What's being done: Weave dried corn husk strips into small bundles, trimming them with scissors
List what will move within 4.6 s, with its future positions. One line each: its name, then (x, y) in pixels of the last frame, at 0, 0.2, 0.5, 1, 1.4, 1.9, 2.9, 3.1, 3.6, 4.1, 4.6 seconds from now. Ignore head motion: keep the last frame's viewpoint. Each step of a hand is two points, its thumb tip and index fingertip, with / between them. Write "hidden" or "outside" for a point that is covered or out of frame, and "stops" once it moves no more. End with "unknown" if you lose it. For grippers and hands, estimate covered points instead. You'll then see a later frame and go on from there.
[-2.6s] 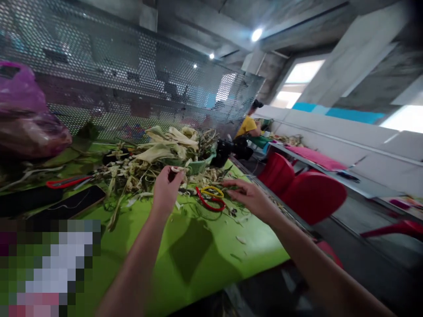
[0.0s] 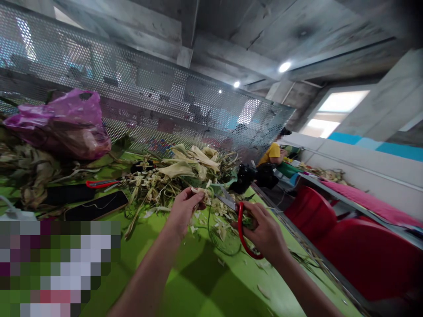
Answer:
small woven corn husk bundle: (201, 193) (201, 193) (202, 195) (202, 195) (200, 194) (197, 189) (208, 195) (208, 196) (208, 196) (194, 187) (192, 185)
scissors with red and yellow handles: (241, 217) (240, 217) (236, 216) (232, 215) (239, 214) (228, 218) (229, 223) (229, 223) (229, 223) (222, 221) (217, 224)
left hand: (208, 192)/(203, 195) (208, 193)/(204, 195) (210, 194)/(206, 198) (212, 196)/(208, 199) (210, 194)/(205, 196) (202, 190)/(198, 189) (205, 193)/(202, 190) (208, 197)/(205, 196) (209, 197)/(204, 196) (196, 189)/(192, 190) (194, 187)/(189, 187)
right hand: (236, 220)/(239, 204) (236, 220)/(239, 204) (232, 219)/(236, 203) (230, 218)/(232, 204) (233, 216)/(235, 205) (228, 221)/(223, 210) (213, 194)/(211, 197) (213, 194)/(210, 196) (214, 196)/(212, 197) (219, 215)/(216, 217) (233, 234)/(220, 223)

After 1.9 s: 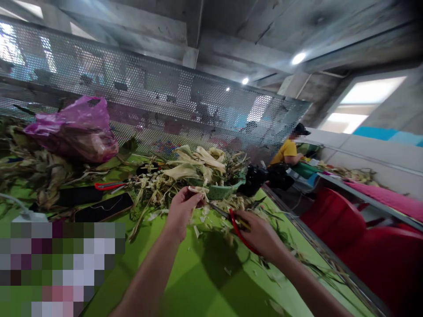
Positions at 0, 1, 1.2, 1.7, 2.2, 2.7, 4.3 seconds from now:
small woven corn husk bundle: (200, 192) (212, 198) (212, 200) (212, 200) (198, 190) (195, 188) (205, 194)
scissors with red and yellow handles: (235, 223) (235, 229) (235, 229) (235, 229) (227, 227) (223, 229) hidden
left hand: (204, 194)/(201, 192) (209, 197)/(206, 193) (212, 200)/(209, 199) (213, 200)/(208, 200) (199, 192)/(195, 193) (196, 190)/(192, 190) (207, 196)/(201, 199)
right hand: (235, 226)/(230, 214) (217, 198)/(215, 201) (217, 198)/(215, 200) (218, 200)/(217, 201) (225, 220)/(222, 222) (241, 240)/(227, 228) unknown

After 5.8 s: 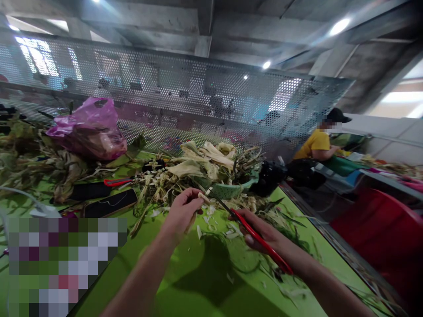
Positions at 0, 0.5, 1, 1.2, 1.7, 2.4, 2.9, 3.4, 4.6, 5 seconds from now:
scissors with red and yellow handles: (246, 225) (246, 227) (244, 227) (244, 227) (244, 226) (244, 225) (235, 236) (234, 241) stops
right hand: (242, 234)/(229, 214) (241, 235)/(230, 221) (238, 236)/(230, 223) (237, 235)/(228, 220) (240, 233)/(228, 220) (239, 231)/(229, 223) (243, 242)/(233, 228) (208, 199)/(211, 200) (212, 197)/(213, 195) (207, 207)/(207, 209)

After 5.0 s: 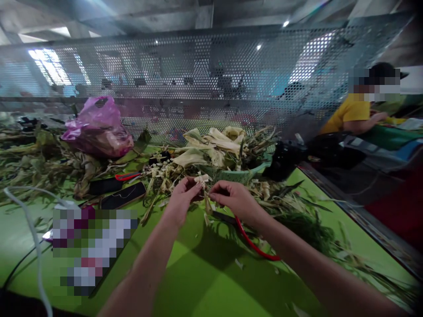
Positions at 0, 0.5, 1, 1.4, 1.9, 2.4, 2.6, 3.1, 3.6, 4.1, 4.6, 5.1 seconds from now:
small woven corn husk bundle: (202, 181) (206, 184) (203, 181) (194, 177) (198, 180) (196, 178) (196, 178) (197, 178) (204, 180) (202, 181) (197, 184) (198, 186)
left hand: (203, 184)/(202, 182) (206, 186)/(206, 183) (205, 185)/(201, 180) (200, 180)/(193, 178) (204, 185)/(199, 180) (202, 182)/(196, 178) (202, 182)/(195, 178) (202, 183)/(196, 180) (208, 187)/(203, 180) (208, 192)/(207, 187) (208, 190)/(206, 194) (208, 193)/(205, 199)
right hand: (211, 195)/(211, 197) (214, 190)/(214, 193) (215, 185)/(216, 183) (206, 196)/(208, 196) (213, 191)/(213, 193) (208, 193)/(210, 197) (209, 195)/(209, 198) (212, 191)/(215, 183) (209, 198)/(210, 199) (216, 192)/(217, 194) (212, 193)/(211, 197) (213, 191)/(212, 194)

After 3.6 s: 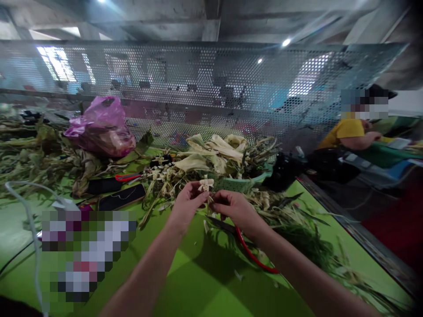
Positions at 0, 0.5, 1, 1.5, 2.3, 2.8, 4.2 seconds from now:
small woven corn husk bundle: (206, 186) (204, 187) (200, 190) (200, 192) (194, 187) (201, 191) (190, 184)
left hand: (211, 193)/(205, 186) (210, 199)/(209, 194) (210, 197)/(208, 200) (210, 200)/(206, 205) (206, 191)/(202, 199) (213, 199)/(209, 206) (201, 189)/(199, 194)
right hand: (211, 205)/(212, 205) (218, 199)/(219, 201) (214, 200)/(213, 204) (215, 198)/(213, 201) (210, 200)/(211, 201) (214, 197)/(215, 199) (229, 183)/(230, 182)

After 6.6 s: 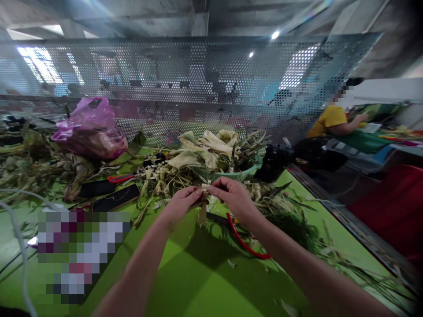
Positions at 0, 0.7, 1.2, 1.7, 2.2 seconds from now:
small woven corn husk bundle: (205, 190) (203, 190) (202, 187) (200, 187) (194, 185)
left hand: (206, 191)/(208, 194) (206, 192)/(205, 191) (201, 187)/(200, 189) (198, 187)/(197, 191) (198, 186)/(196, 191)
right hand: (208, 187)/(212, 191) (205, 188)/(209, 191) (203, 193)/(204, 193) stops

